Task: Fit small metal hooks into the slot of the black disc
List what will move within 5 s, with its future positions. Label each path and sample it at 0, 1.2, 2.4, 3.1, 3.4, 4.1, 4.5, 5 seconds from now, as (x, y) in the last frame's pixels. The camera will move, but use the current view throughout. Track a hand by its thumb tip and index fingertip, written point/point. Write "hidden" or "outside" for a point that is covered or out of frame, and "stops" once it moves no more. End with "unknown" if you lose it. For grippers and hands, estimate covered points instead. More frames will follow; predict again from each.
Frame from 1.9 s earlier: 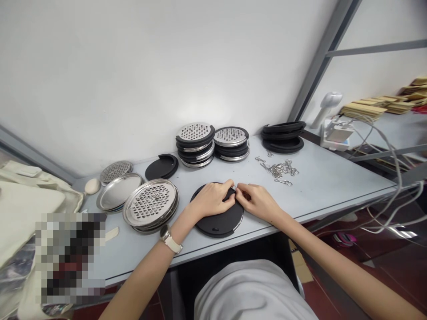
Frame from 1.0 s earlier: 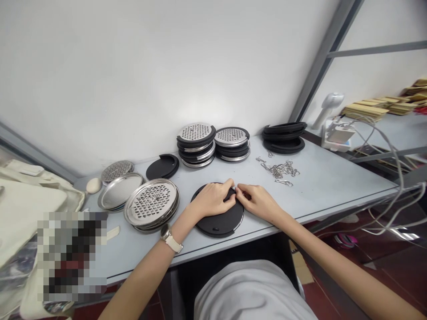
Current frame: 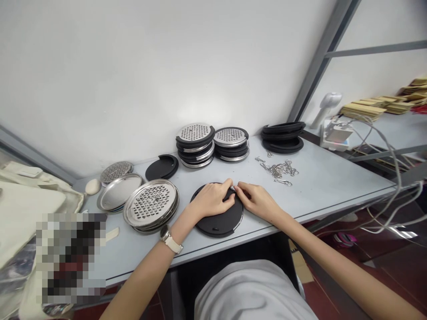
left hand: (232, 196)/(230, 192) (231, 195)/(233, 192) (233, 196)/(232, 189) (232, 195)/(231, 190) (232, 196)/(230, 191) (231, 195)/(231, 190) (232, 195)/(230, 190) (229, 192)/(229, 183)

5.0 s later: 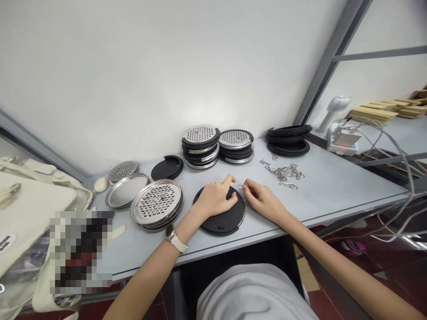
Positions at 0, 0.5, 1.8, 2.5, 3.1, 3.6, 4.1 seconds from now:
left hand: (234, 193)/(234, 185) (236, 196)/(233, 193) (237, 198)/(236, 193) (237, 197)/(236, 189) (237, 197)/(236, 191) (236, 197)/(235, 193) (236, 197)/(235, 196)
right hand: (244, 188)/(250, 195) (242, 191)/(243, 196) (241, 193)/(246, 200) stops

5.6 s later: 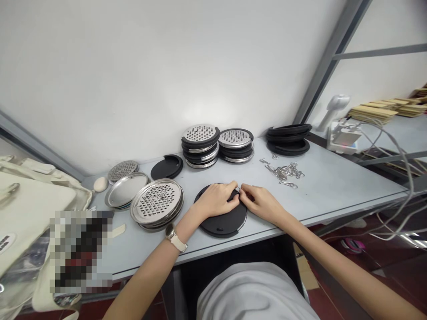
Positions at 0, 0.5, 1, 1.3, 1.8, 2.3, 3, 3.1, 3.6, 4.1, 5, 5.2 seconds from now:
left hand: (236, 197)/(235, 195) (237, 197)/(236, 193) (234, 193)/(232, 188) (236, 196)/(232, 193) (237, 196)/(236, 189) (237, 196)/(235, 192) (237, 195)/(242, 181) (237, 195)/(243, 183) (237, 196)/(245, 185) stops

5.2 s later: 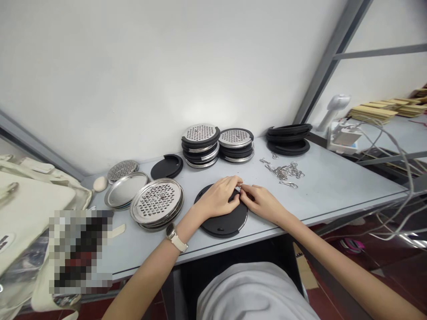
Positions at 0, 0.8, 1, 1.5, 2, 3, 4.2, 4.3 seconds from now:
left hand: (236, 195)/(245, 187) (236, 196)/(245, 187) (236, 196)/(245, 187) (236, 196)/(246, 186) (237, 196)/(245, 187) (235, 195)/(244, 185) (237, 195)/(235, 190) (237, 195)/(234, 190)

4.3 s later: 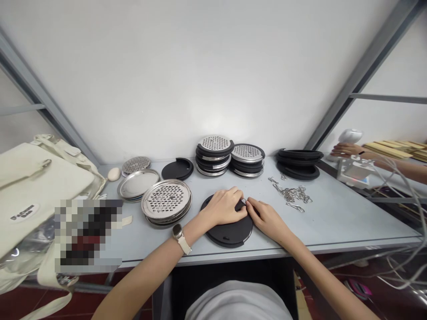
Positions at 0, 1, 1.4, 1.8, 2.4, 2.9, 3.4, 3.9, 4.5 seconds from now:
left hand: (244, 207)/(241, 202) (244, 206)/(241, 203) (243, 206)/(241, 204) (239, 199)/(235, 195) (245, 209)/(240, 207) (245, 208)/(242, 205) (240, 203)/(244, 202) (242, 206)/(239, 204) (246, 210)/(244, 204)
right hand: (248, 205)/(247, 212) (247, 204)/(246, 212) (248, 204)/(252, 213) (251, 199)/(259, 209) (248, 204)/(251, 214) (248, 205)/(249, 214) (253, 200)/(261, 211) (250, 201)/(255, 212) (248, 206)/(252, 217)

